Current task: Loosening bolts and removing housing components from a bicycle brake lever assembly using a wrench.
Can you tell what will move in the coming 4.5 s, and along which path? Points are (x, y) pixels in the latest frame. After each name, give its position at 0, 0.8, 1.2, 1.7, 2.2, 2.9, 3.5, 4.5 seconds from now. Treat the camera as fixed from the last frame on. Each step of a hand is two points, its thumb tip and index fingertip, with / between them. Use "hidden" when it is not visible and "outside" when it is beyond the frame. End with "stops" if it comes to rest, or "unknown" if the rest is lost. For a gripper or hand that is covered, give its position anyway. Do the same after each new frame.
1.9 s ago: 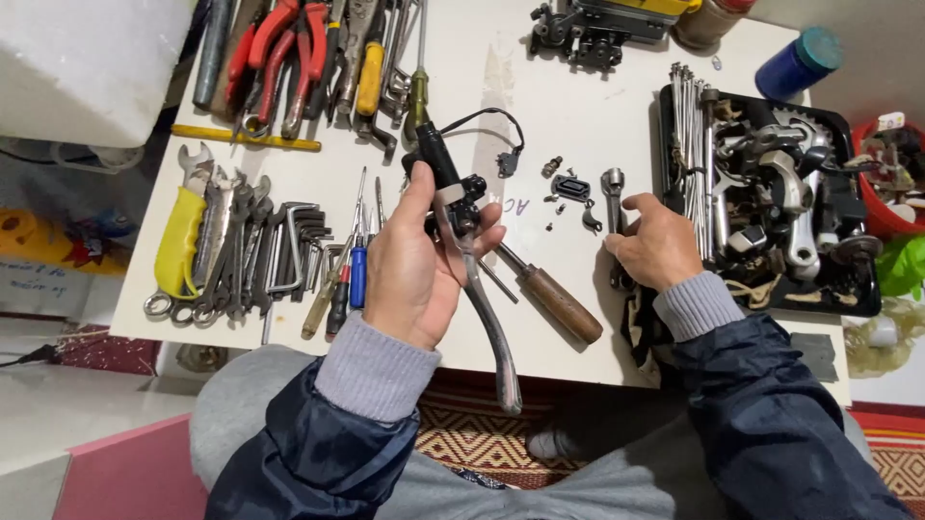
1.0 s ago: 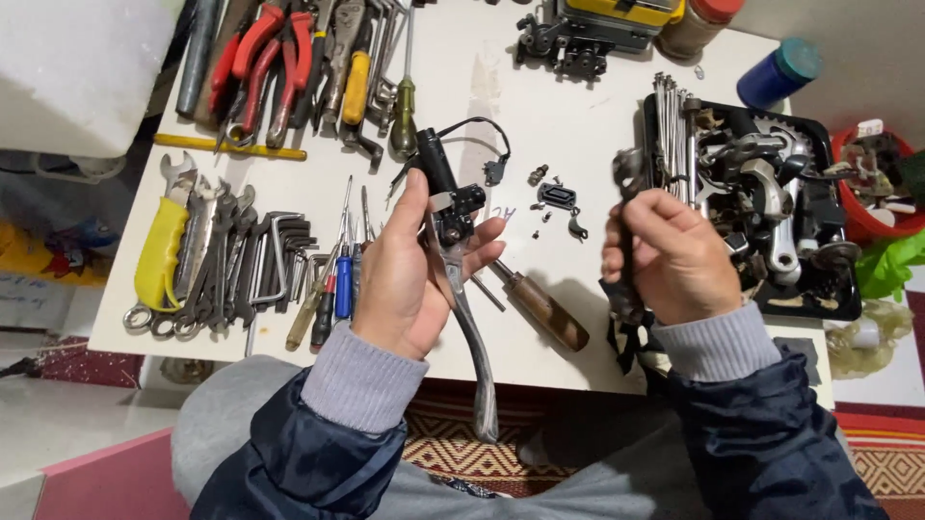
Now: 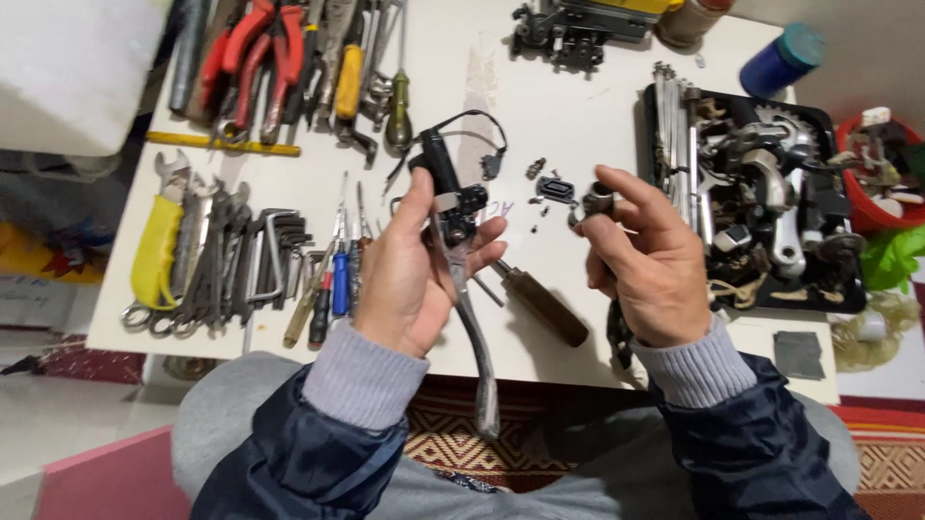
brake lever assembly: (454, 241) (448, 229) (456, 225) (460, 220) (468, 233) (489, 257) (456, 249) (437, 239)
double-ended socket wrench: (610, 274) (536, 310) (523, 313) (506, 293) (509, 293) (540, 338) (507, 327) (525, 306)
left hand: (417, 176)/(460, 190) (424, 182)/(441, 184) (444, 194)/(444, 177) (462, 203)/(440, 177) (462, 190)/(449, 187) (478, 213)/(455, 206) (452, 223)/(482, 251) (427, 198)/(459, 220)
right hand: (593, 229)/(602, 169) (529, 265)/(511, 254) (501, 269)/(495, 249) (491, 288)/(490, 255) (498, 279)/(491, 250) (523, 269)/(509, 260) (493, 264)/(484, 265) (515, 251)/(513, 238)

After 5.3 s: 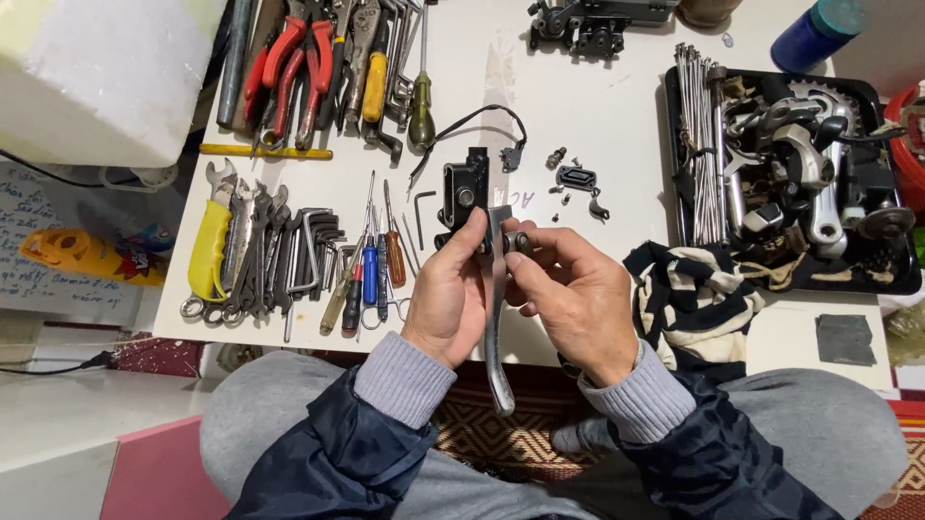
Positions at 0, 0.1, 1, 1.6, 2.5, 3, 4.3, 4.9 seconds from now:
brake lever assembly: (483, 231) (485, 231) (484, 237) (492, 243) (478, 219) (455, 218) (520, 177) (556, 179)
double-ended socket wrench: (532, 282) (532, 282) (524, 313) (519, 322) (483, 377) hidden hidden hidden
left hand: (471, 213)/(508, 224) (476, 213)/(513, 224) (484, 216)/(508, 219) (494, 228)/(520, 240) (485, 234)/(497, 229) (458, 231)/(483, 229) (475, 215)/(487, 203) (443, 228)/(452, 210)
right hand: (511, 258)/(510, 243) (513, 259)/(510, 242) (516, 272)/(510, 236) (494, 293)/(511, 251) (482, 288)/(507, 225) (505, 291)/(502, 235) (272, 265)/(305, 262) (275, 242)/(299, 246)

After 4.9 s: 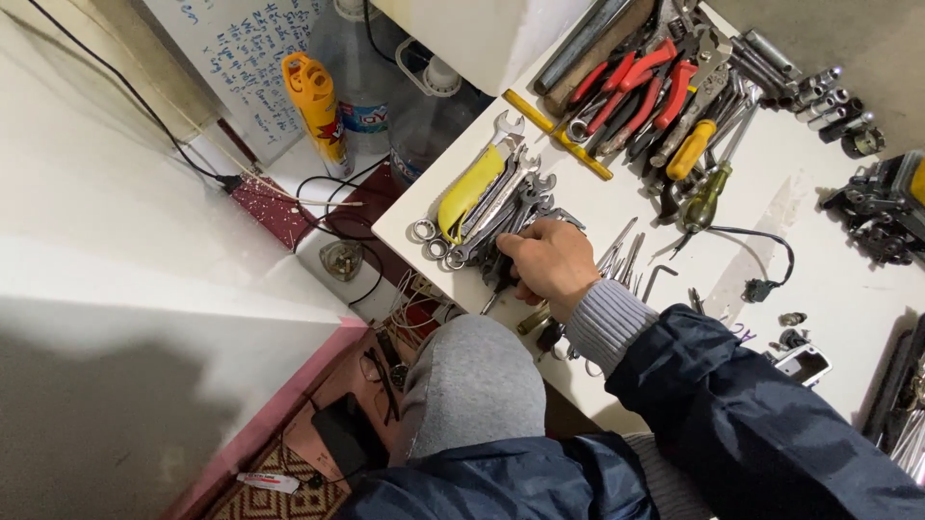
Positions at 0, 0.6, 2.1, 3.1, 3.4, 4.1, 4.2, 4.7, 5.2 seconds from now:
brake lever assembly: (799, 367) hidden (748, 377) (706, 278) (712, 273) (690, 263) (683, 261) (677, 254) (687, 264)
double-ended socket wrench: hidden hidden (700, 509) (682, 397) (688, 396) (671, 387) (665, 384) (661, 378) (669, 383)
small dark open-end wrench: (506, 246) (594, 185) (785, 469) (669, 380) (661, 377) (671, 391) (677, 386) (643, 296) (664, 308)
wooden-handled screwdriver: (714, 448) (714, 448) (714, 448) (678, 382) (686, 377) (715, 395) stops
L-shaped hex key: hidden hidden hidden (687, 372) (687, 372) (675, 375) (681, 373) (660, 290) (674, 305)
left hand: (640, 324)/(648, 310) (714, 372)/(729, 351) (775, 413)/(751, 381) (741, 305)/(718, 278) (747, 305)/(721, 274) (721, 291)/(697, 266) (714, 288)/(691, 263) (708, 280)/(686, 255) (719, 291)/(700, 265)
right hand: (507, 240)/(512, 252) (592, 203)/(593, 215) (754, 468)/(768, 458) (631, 387)/(635, 395) (633, 374)/(644, 385) (659, 408)/(663, 412) (660, 398)/(662, 407) (632, 316)/(641, 325) (656, 301)/(657, 312)

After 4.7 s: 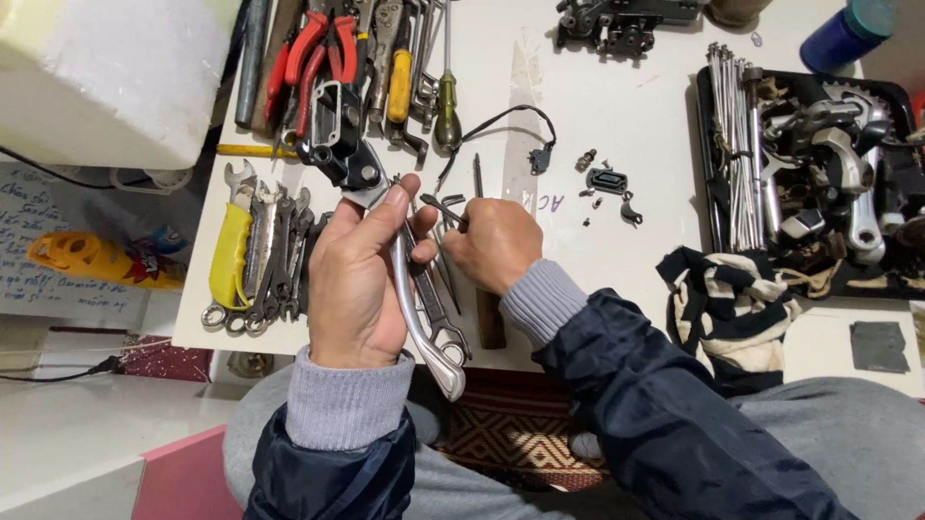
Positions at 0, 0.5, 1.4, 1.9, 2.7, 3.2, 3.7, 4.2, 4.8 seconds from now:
brake lever assembly: (366, 188) (385, 189) (547, 236) (561, 248) (576, 275) (575, 284) (588, 305) (578, 281) (566, 278)
double-ended socket wrench: (431, 300) (439, 300) (550, 381) (543, 391) (536, 419) (528, 437) (506, 449) (543, 435) (556, 425)
small dark open-end wrench: (449, 215) (469, 215) (582, 262) (603, 269) (621, 297) (617, 309) (629, 322) (635, 316) (605, 334)
L-shaped hex key: (448, 204) (452, 214) (460, 234) stops
left hand: (399, 195)/(389, 178) (417, 197)/(408, 178) (578, 282)/(550, 230) (593, 300)/(571, 249) (595, 325)/(579, 285) (575, 348)/(571, 297) (574, 366)/(580, 325) (584, 344)/(568, 291) (575, 327)/(563, 269)
right hand: (450, 239)/(470, 239) (451, 216)/(477, 219) (595, 270)/(581, 252) (613, 279)/(604, 258) (623, 302)/(615, 297) (628, 309)/(623, 309) (639, 322)/(637, 314) (646, 327)/(633, 322) (603, 323)/(594, 324)

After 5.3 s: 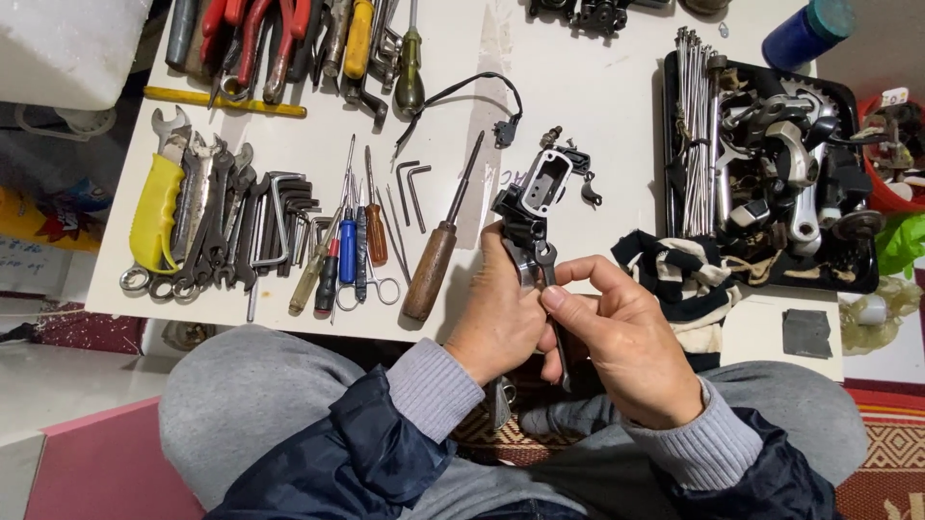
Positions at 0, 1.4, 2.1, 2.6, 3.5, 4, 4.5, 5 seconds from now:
brake lever assembly: (526, 240) (544, 247) (538, 245) (541, 249) (546, 245) (532, 243) (551, 254) (562, 257)
small dark open-end wrench: (554, 299) (604, 281) (569, 300) (572, 299) (605, 262) (564, 292) (593, 280) (654, 247)
left hand: (545, 292)/(525, 223) (555, 304)/(547, 262) (554, 300)/(543, 241) (548, 306)/(543, 252) (556, 307)/(550, 264) (548, 299)/(540, 252) (543, 316)/(538, 263) (563, 323)/(560, 284)
right hand: (555, 297)/(544, 284) (604, 296)/(587, 288) (577, 298)/(566, 310) (572, 301)/(567, 310) (611, 283)/(593, 260) (577, 297)/(558, 289) (598, 286)/(589, 273) (672, 259)/(657, 252)

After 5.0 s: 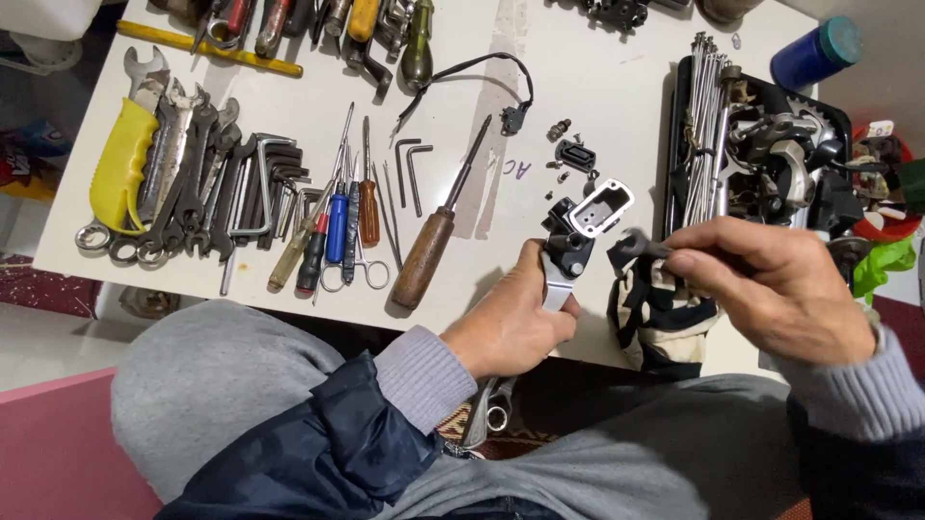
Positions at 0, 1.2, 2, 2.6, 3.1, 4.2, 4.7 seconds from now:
brake lever assembly: (568, 256) (564, 250) (539, 221) (555, 227) (551, 227) (557, 237) (581, 267)
double-ended socket wrench: (499, 402) (497, 393) (497, 385) (498, 379) (520, 370) (525, 380) (496, 393)
small dark open-end wrench: (662, 253) (597, 293) (576, 266) (602, 242) (636, 248) (591, 273) (621, 274)
left hand: (564, 322)/(563, 283) (577, 288)/(567, 273) (541, 221)/(550, 227) (546, 231)/(570, 244) (563, 237)/(587, 259) (577, 274)/(566, 245) (583, 313)/(595, 279)
right hand: (680, 267)/(664, 258) (606, 295)/(593, 302) (583, 264)/(569, 268) (620, 249)/(610, 254) (654, 264)/(640, 278) (601, 274)/(586, 279) (639, 281)/(625, 271)

